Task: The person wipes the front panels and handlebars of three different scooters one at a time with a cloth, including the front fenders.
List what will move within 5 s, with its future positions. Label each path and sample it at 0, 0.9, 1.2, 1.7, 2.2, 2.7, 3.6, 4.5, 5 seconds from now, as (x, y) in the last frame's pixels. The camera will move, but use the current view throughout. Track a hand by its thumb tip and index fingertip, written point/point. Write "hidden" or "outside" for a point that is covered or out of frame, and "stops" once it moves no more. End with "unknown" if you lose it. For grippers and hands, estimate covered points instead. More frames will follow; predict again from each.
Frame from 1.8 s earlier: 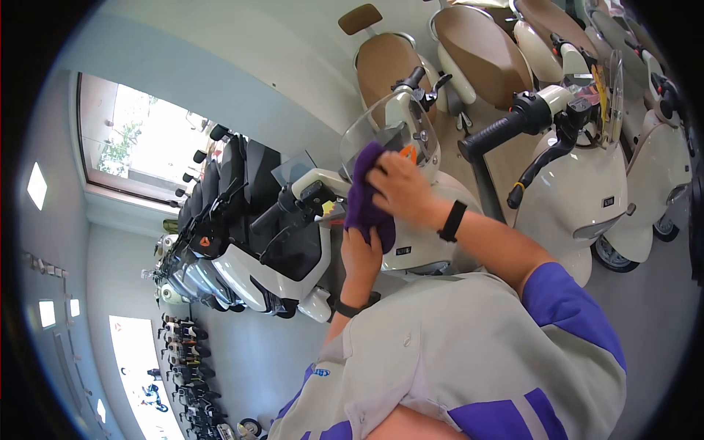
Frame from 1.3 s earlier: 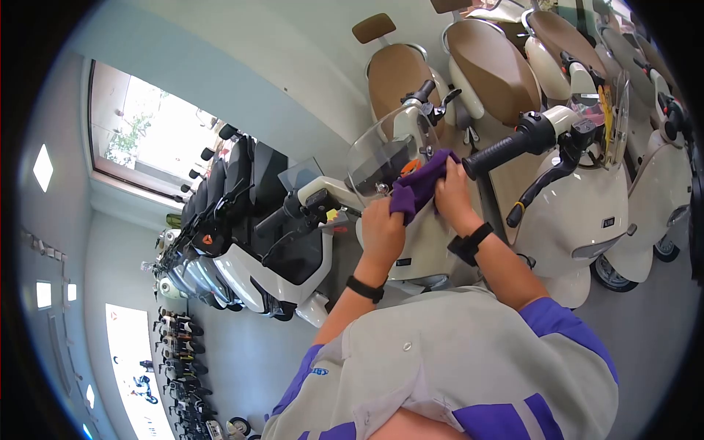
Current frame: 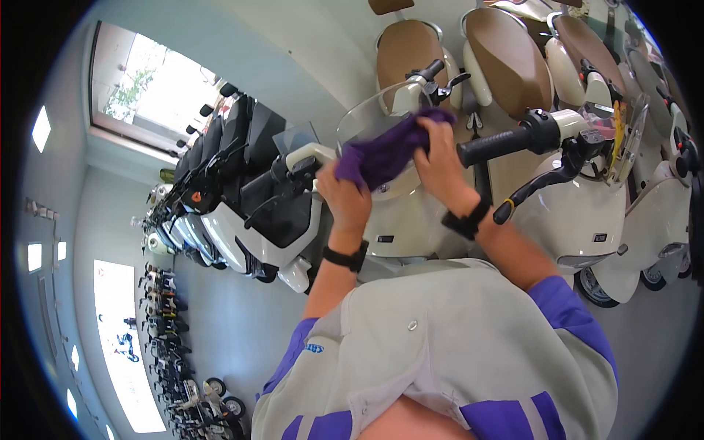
purple cleaning cloth: (387, 152) (436, 203) (422, 201) (409, 207) (394, 218) (373, 224) (364, 219) (361, 157) (387, 115)
left hand: (356, 177)/(352, 154) (418, 234)/(417, 214) (396, 228)/(392, 215) (388, 236)/(382, 226) (364, 234)/(359, 224) (362, 206)/(357, 193) (342, 219)/(339, 202) (338, 119)/(355, 117) (381, 72)/(387, 86)
right hand: (422, 147)/(422, 120) (454, 198)/(451, 185) (458, 201)/(457, 189) (437, 185)/(433, 172) (421, 223)/(421, 208) (382, 242)/(382, 229) (388, 237)/(387, 223) (386, 188)/(387, 176) (405, 147)/(408, 132)

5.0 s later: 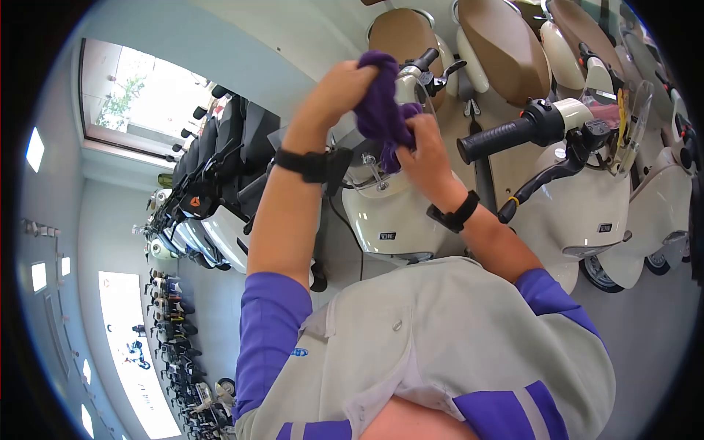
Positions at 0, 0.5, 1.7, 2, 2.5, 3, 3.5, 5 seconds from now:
purple cleaning cloth: (382, 110) (450, 114) (364, 223) (374, 231) (353, 237) (346, 227) (352, 231) (425, 263)
left hand: (372, 66)/(380, 80) (439, 114)/(441, 89) (344, 225)/(337, 218) (359, 241)/(347, 228) (368, 254)/(362, 247) (357, 233)/(349, 228) (345, 228)/(339, 220) (405, 264)/(401, 256)
right hand: (402, 143)/(405, 127) (450, 146)/(456, 132) (374, 234)/(373, 221) (396, 240)/(397, 230) (346, 251)/(341, 245) (340, 239)/(342, 234) (364, 240)/(362, 234) (434, 255)/(445, 244)

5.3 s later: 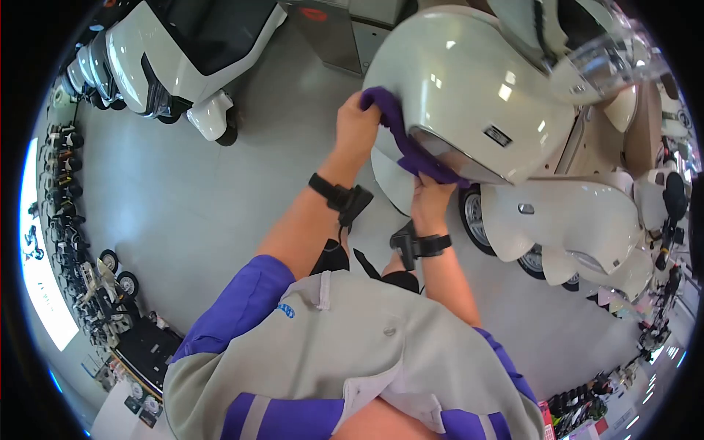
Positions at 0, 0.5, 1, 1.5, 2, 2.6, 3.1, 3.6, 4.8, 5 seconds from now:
purple cleaning cloth: (409, 146) (422, 170) (422, 185) (429, 189) (391, 170) (373, 158) (407, 175) (424, 201) (400, 183) (389, 185)
left hand: (379, 101)/(385, 98) (389, 149)/(382, 149) (408, 174)/(409, 175) (414, 183)/(413, 185) (383, 151)/(378, 146) (370, 142)/(369, 140) (379, 136)/(379, 133) (415, 194)/(418, 194) (378, 169)/(376, 161) (374, 165)/(376, 157)
right hand: (418, 167)/(440, 154) (451, 178)/(468, 175) (439, 192)/(445, 186) (452, 194)/(464, 184) (382, 189)/(381, 176) (374, 180)/(373, 177) (412, 200)/(413, 191) (433, 203)/(439, 196) (412, 202)/(413, 188) (396, 209)/(394, 195)

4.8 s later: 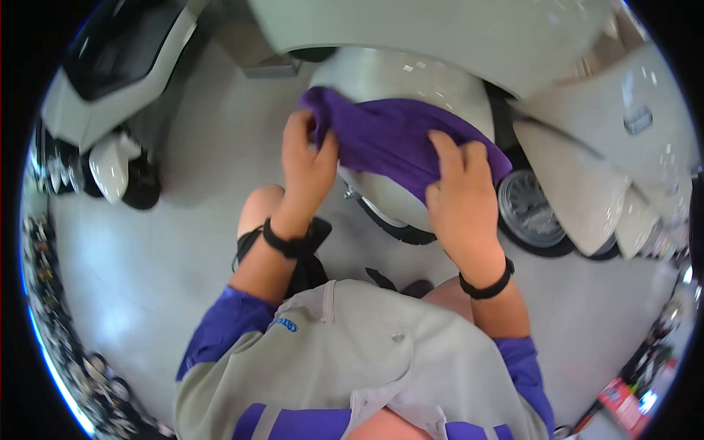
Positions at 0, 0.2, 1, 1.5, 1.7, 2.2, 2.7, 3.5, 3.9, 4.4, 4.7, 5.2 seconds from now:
purple cleaning cloth: (394, 141) (369, 163) (243, 49) (266, 24) hidden (269, 51) (459, 63) (623, 29) (539, 107) (508, 163) (487, 158) (488, 156)
left hand: (331, 132)/(318, 112) (324, 137)/(319, 112) (213, 64)/(189, 41) (251, 38)/(242, 7) unknown
right hand: (440, 178)/(432, 135) (403, 219)/(389, 184) (347, 113)/(313, 73) (260, 52)/(244, 40) unknown

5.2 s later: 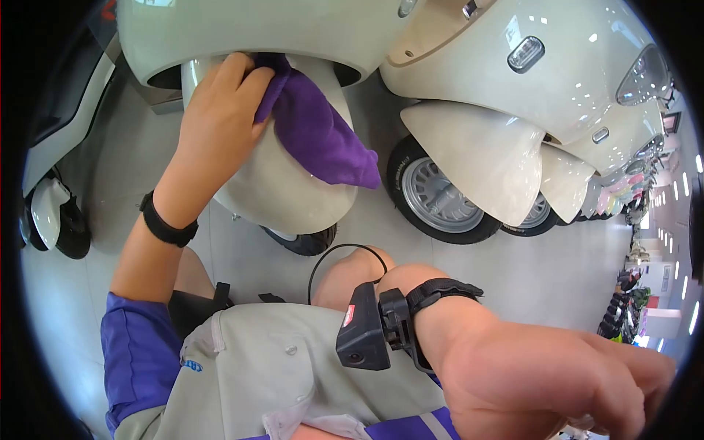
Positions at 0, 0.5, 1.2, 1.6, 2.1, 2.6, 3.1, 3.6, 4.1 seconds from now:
purple cleaning cloth: (312, 124) (298, 157) (261, 187) (250, 171) (277, 116) (274, 111) (328, 184) (373, 34) outside
left hand: (260, 102)/(270, 71) (244, 149)/(256, 111) (228, 161)/(248, 127) (216, 126)/(218, 104) (208, 123)/(214, 92) (213, 142)/(225, 109) (275, 200)/(298, 178) (308, 44)/(364, 11) unknown
right hand: outside outside outside (340, 411)/(411, 423) (354, 126)/(356, 109) (305, 110)/(305, 76) (365, 176)/(363, 156) (400, 45)/(425, 25) unknown

